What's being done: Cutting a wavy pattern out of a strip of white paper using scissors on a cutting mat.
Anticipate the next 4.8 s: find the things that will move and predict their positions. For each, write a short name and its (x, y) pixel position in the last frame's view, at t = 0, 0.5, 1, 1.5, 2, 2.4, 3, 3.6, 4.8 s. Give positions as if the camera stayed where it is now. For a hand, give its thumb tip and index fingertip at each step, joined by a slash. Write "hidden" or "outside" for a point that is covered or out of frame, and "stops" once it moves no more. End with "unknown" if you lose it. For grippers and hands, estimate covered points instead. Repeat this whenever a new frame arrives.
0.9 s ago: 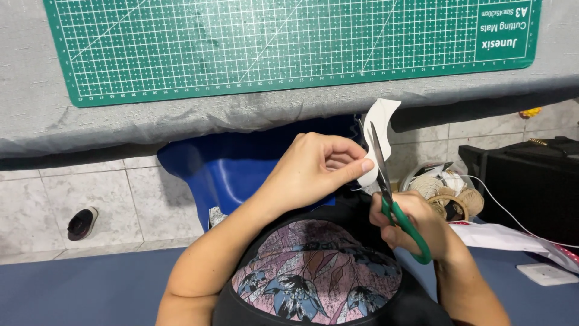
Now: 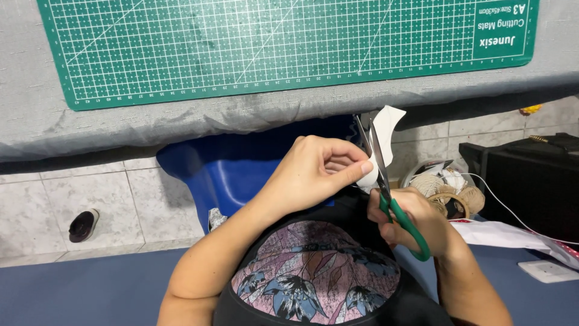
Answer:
green-handled scissors: (386, 193) (385, 194) (377, 195) (376, 201) (377, 201) (378, 198) (382, 197) (385, 195) (385, 193)
left hand: (365, 166)/(370, 167) (363, 158)/(369, 158) (367, 163)/(372, 163) (367, 162)/(368, 166) (372, 155)/(372, 156) (375, 155)/(377, 154) (374, 153)/(376, 154) (371, 163)/(371, 166) (374, 159)/(379, 160)
right hand: (378, 233)/(385, 229) (372, 233)/(383, 231) (356, 233)/(360, 228) (356, 227)/(362, 230) (358, 228)/(364, 230) (363, 225)/(351, 220) (370, 221)/(363, 222) (376, 227)/(364, 218) (376, 236)/(364, 219)

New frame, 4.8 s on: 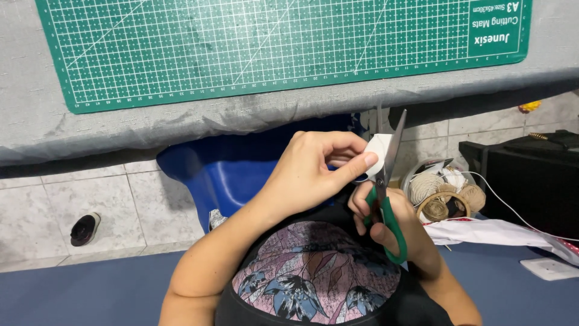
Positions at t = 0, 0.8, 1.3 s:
white paper strip: (377, 153) (374, 159) (375, 166)
right hand: (373, 235)/(362, 218) (369, 241)/(376, 230) (375, 241)/(373, 225)

